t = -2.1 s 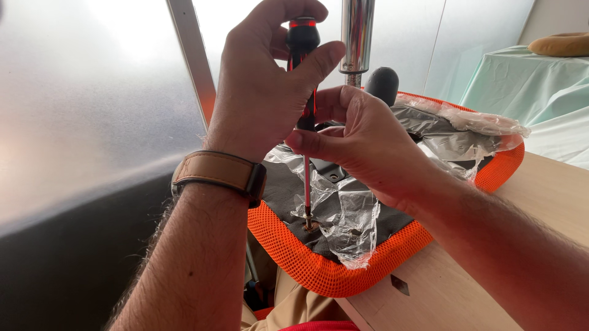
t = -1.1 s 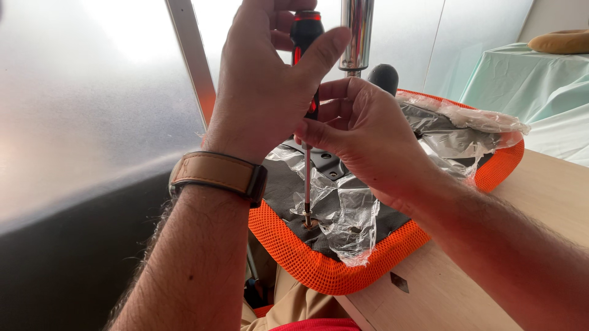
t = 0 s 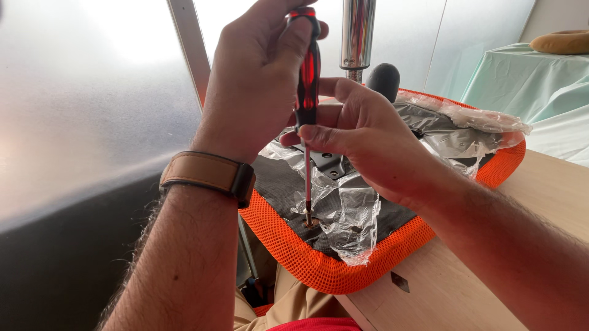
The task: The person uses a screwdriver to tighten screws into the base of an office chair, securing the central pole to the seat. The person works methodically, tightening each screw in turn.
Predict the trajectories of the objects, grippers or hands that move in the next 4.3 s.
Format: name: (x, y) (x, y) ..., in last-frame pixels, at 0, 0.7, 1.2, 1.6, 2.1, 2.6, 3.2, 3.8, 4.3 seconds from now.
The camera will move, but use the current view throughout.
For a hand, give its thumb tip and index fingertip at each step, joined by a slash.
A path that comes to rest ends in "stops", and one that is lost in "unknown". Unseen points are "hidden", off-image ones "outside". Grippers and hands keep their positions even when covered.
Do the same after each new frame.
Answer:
left hand: (312, 15)/outside (330, 29)/(297, 4) (314, 27)/(315, 15) (329, 39)/(318, 11) (326, 32)/(313, 10) (331, 15)/(332, 8) (323, 39)/outside (314, 32)/(313, 3) (320, 38)/(320, 3)
right hand: (301, 131)/(298, 89) (299, 128)/(308, 87) (301, 126)/(304, 85) (299, 128)/(306, 86) (302, 117)/(302, 102) (303, 120)/(302, 117) (310, 114)/(300, 120) (298, 122)/(306, 114) (300, 108)/(307, 92)

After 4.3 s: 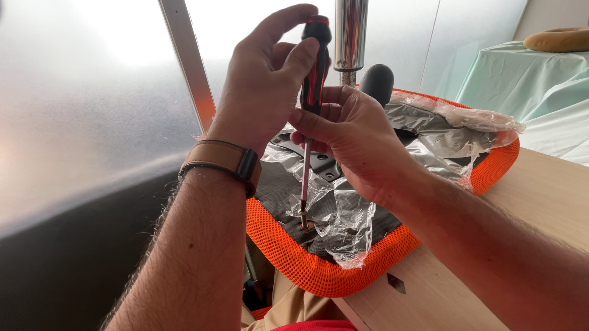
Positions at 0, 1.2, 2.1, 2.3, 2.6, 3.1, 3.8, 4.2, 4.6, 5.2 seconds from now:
red and black screwdriver: (310, 110) (295, 115) (290, 112) (291, 113) (286, 108) (291, 110) stops
left hand: (312, 43)/(312, 9) (302, 33)/(291, 7) (315, 45)/(277, 18) (278, 31)/(282, 16) (302, 48)/(277, 19) (302, 48)/(283, 16) (285, 38)/(280, 10) (295, 34)/(282, 12) (310, 47)/(286, 16) (289, 28)/(288, 2)
right hand: (295, 111)/(302, 96) (290, 122)/(289, 106) (283, 126)/(288, 114) (295, 112)/(283, 117) (283, 117)/(287, 116) (281, 125)/(287, 106) (286, 119)/(293, 96) (283, 122)/(286, 99) (281, 124)/(292, 94) (286, 124)/(284, 100)

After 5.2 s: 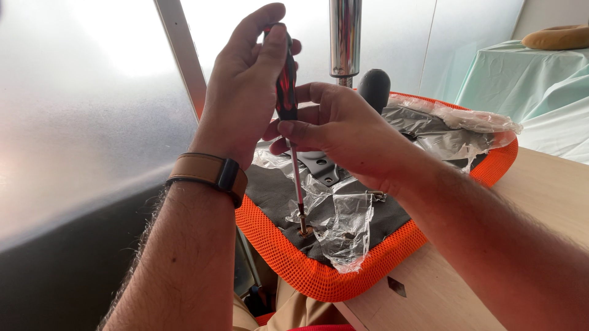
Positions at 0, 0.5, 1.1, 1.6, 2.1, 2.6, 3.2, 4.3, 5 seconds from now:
red and black screwdriver: (288, 115) (281, 118) (289, 114) (287, 113) (291, 115) (284, 113) (283, 116) (284, 122) (270, 152)
left hand: (280, 33)/(280, 8) (277, 38)/(272, 11) (281, 35)/(280, 9) (277, 43)/(274, 10) (291, 48)/(280, 9) (270, 35)/(272, 3) (291, 39)/(272, 11) (282, 32)/(283, 7) (255, 78)/(255, 48)
right hand: (281, 128)/(279, 104) (275, 127)/(270, 112) (283, 125)/(282, 103) (279, 127)/(281, 97) (278, 133)/(280, 104) (281, 123)/(279, 113) (273, 132)/(279, 106) (279, 136)/(272, 135) (279, 216)/(272, 191)

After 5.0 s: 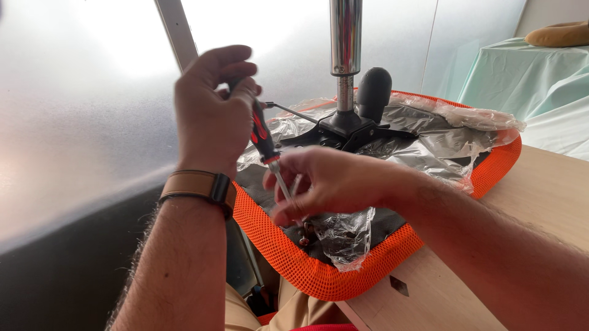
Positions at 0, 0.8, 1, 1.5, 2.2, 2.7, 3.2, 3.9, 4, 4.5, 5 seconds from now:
red and black screwdriver: (268, 154) (256, 143) (262, 142) (279, 140) (272, 143) (274, 143) (288, 120) (291, 165) (288, 154) (277, 146) (303, 150)
metal screw: (306, 239) (311, 223) (312, 220) (318, 206) (343, 145) (370, 188) hidden hidden hidden hidden (378, 185)
left hand: (251, 80)/(251, 50) (229, 68)/(221, 45) (238, 67)/(228, 44) (277, 79)/(258, 56) (263, 79)/(246, 59) (268, 82)/(248, 60) (292, 62)/(274, 42) (292, 177)/(303, 158) (300, 163)/(301, 142) (282, 152)/(287, 135) (302, 159)/(310, 140)
right hand: (276, 219)/(269, 193) (312, 243)/(307, 216) (312, 236)/(307, 216) (322, 212)/(307, 203) (347, 137)/(334, 126) (355, 196)/(360, 188) (350, 211)/(342, 185) (372, 207)/(358, 189) (369, 207)/(358, 189) (374, 203)/(370, 187) (356, 168)/(366, 136)

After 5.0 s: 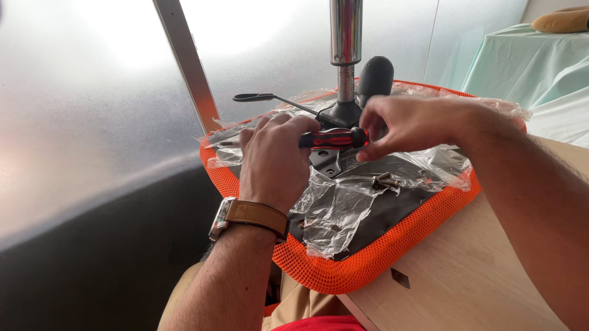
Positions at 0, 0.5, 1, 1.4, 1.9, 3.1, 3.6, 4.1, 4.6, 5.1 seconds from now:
red and black screwdriver: (308, 140) (362, 110) (478, 87) (444, 101) (449, 96) (434, 148) (439, 165) stops
metal screw: (388, 185) (388, 185) (388, 185) (388, 185) (388, 185) (388, 185) (389, 185) (382, 174) stops
left hand: (307, 149)/(316, 130) (314, 116)/(310, 96) (341, 159)/(322, 126) (338, 171)/(321, 152) (338, 171)/(322, 153) (332, 160)/(318, 145) stops
right hand: (362, 160)/(373, 128) (370, 137)/(374, 117) (427, 88)/(429, 85) (400, 98)/(399, 105) (404, 92)/(400, 102) (402, 152)/(432, 133) (380, 184)/(388, 170) (368, 159)/(370, 141) (366, 162)/(369, 131) (369, 167)/(367, 132)

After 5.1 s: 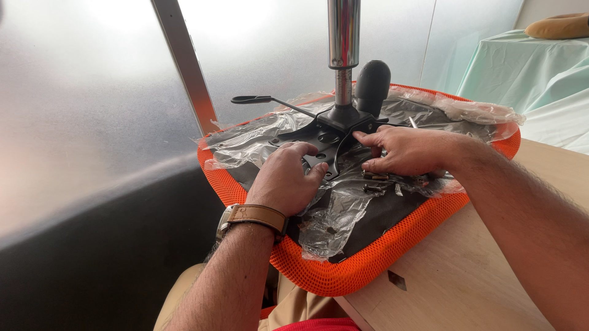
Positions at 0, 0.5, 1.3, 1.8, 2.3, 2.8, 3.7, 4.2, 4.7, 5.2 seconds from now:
red and black screwdriver: (431, 166) (431, 166) (431, 166) (431, 166) (425, 147) (440, 142) (489, 154) (464, 110) (478, 114) (522, 163)
metal screw: (375, 175) (371, 171) (356, 135) (362, 153) (377, 164) hidden hidden hidden hidden hidden
left hand: (327, 167)/(313, 153) (327, 167)/(313, 153) (327, 167)/(313, 153) (328, 168)/(314, 153) (327, 167)/(314, 152) (393, 174)/(384, 156) (399, 179)/(400, 163) (398, 192)/(384, 165) (393, 279)/(398, 192) (299, 272)/(271, 174)
right hand: (363, 169)/(361, 135) (371, 177)/(382, 174) (355, 135)/(363, 132) (365, 154)/(366, 148) (406, 133)/(419, 122) (431, 129)/(435, 125) (432, 146)/(452, 126) (459, 109)/(488, 86) (466, 118)/(492, 106) (474, 111)/(488, 124)

